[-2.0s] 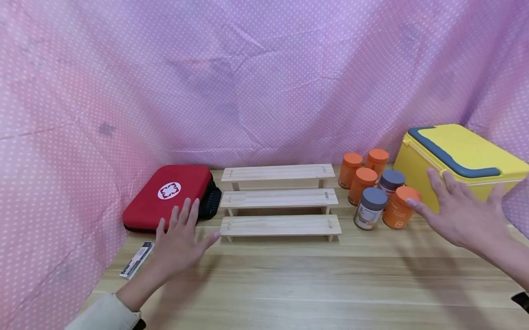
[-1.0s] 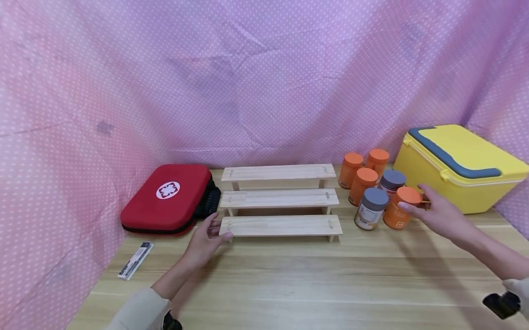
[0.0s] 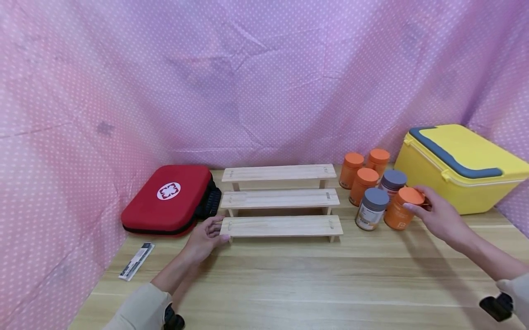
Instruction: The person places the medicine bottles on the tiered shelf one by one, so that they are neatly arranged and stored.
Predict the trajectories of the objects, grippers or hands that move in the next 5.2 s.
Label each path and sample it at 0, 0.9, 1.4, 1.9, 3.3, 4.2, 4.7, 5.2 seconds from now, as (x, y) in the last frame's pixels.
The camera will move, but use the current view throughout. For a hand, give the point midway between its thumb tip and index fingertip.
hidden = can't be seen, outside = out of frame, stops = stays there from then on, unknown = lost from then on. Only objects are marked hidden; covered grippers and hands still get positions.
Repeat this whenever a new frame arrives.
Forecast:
orange medicine bottle: (403, 209) (374, 141) (279, 142) (255, 157) stops
right hand: (408, 198) (380, 128) (274, 130) (247, 146) (363, 163) (375, 196) (374, 196) (379, 198)

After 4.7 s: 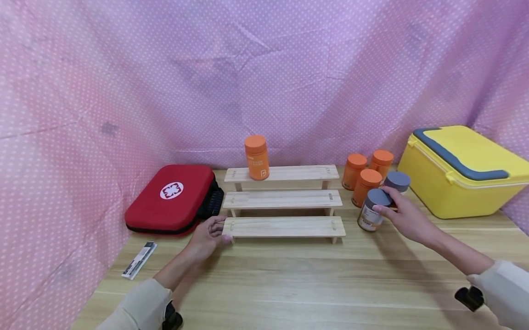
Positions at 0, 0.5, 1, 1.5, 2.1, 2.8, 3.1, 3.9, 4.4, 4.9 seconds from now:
gray-capped medicine bottle: (374, 210) (376, 212) (386, 199) (373, 165) (313, 153) (304, 155) stops
gray-capped medicine bottle: (397, 183) (397, 183) (397, 183) (397, 183) (397, 183) (397, 183) (397, 183) (397, 183) (390, 193) (389, 192)
right hand: (377, 198) (381, 200) (393, 188) (379, 151) (311, 139) (304, 139) (332, 139) (397, 169) (397, 176) (394, 178)

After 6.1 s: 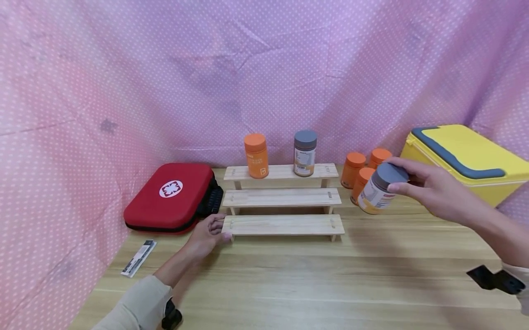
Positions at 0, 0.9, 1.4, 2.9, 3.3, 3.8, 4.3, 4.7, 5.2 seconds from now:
gray-capped medicine bottle: (381, 189) (293, 178) (262, 181) (258, 185) stops
right hand: (386, 176) (287, 166) (251, 172) (303, 176) (352, 187) (377, 175) (367, 171) (363, 175) (365, 176)

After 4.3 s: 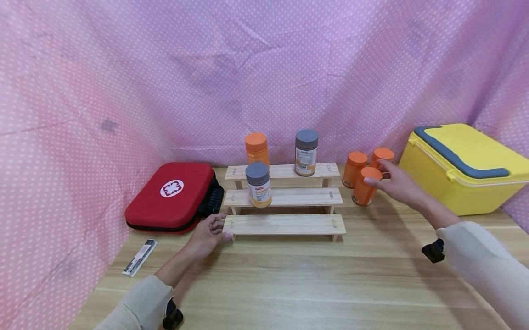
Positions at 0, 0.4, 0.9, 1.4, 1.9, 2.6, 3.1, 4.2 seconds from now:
orange medicine bottle: (366, 186) (366, 186) (366, 186) (379, 186) (391, 188) (343, 177) (313, 180) (311, 180)
right hand: (369, 171) (365, 175) (367, 175) (386, 174) (400, 176) (346, 167) (310, 169) (331, 170)

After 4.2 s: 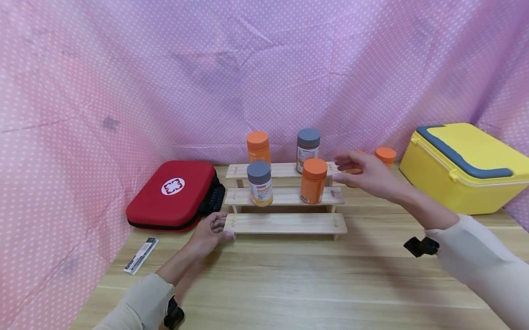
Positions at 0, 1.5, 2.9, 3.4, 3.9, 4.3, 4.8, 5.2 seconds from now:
orange medicine bottle: (384, 158) (381, 165) (387, 177) (372, 199) (298, 218) (267, 214) stops
right hand: (333, 169) (384, 144) (392, 165) (378, 186) (297, 205) (260, 203) stops

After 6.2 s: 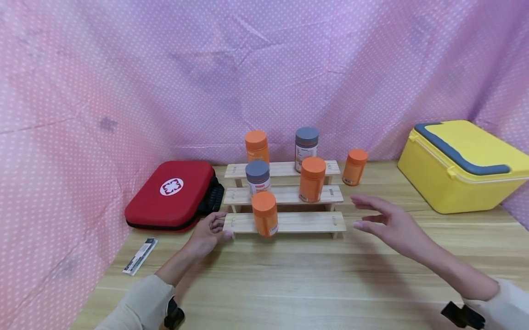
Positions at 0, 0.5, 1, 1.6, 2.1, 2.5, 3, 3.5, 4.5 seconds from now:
orange medicine bottle: (355, 168) (355, 168) (355, 168) (354, 167) (355, 166) (355, 166) (360, 171) (381, 190) (337, 210)
right hand: (351, 211) (377, 186) (374, 153) (362, 154) (358, 155) (359, 154) (366, 158) (388, 180) (342, 199)

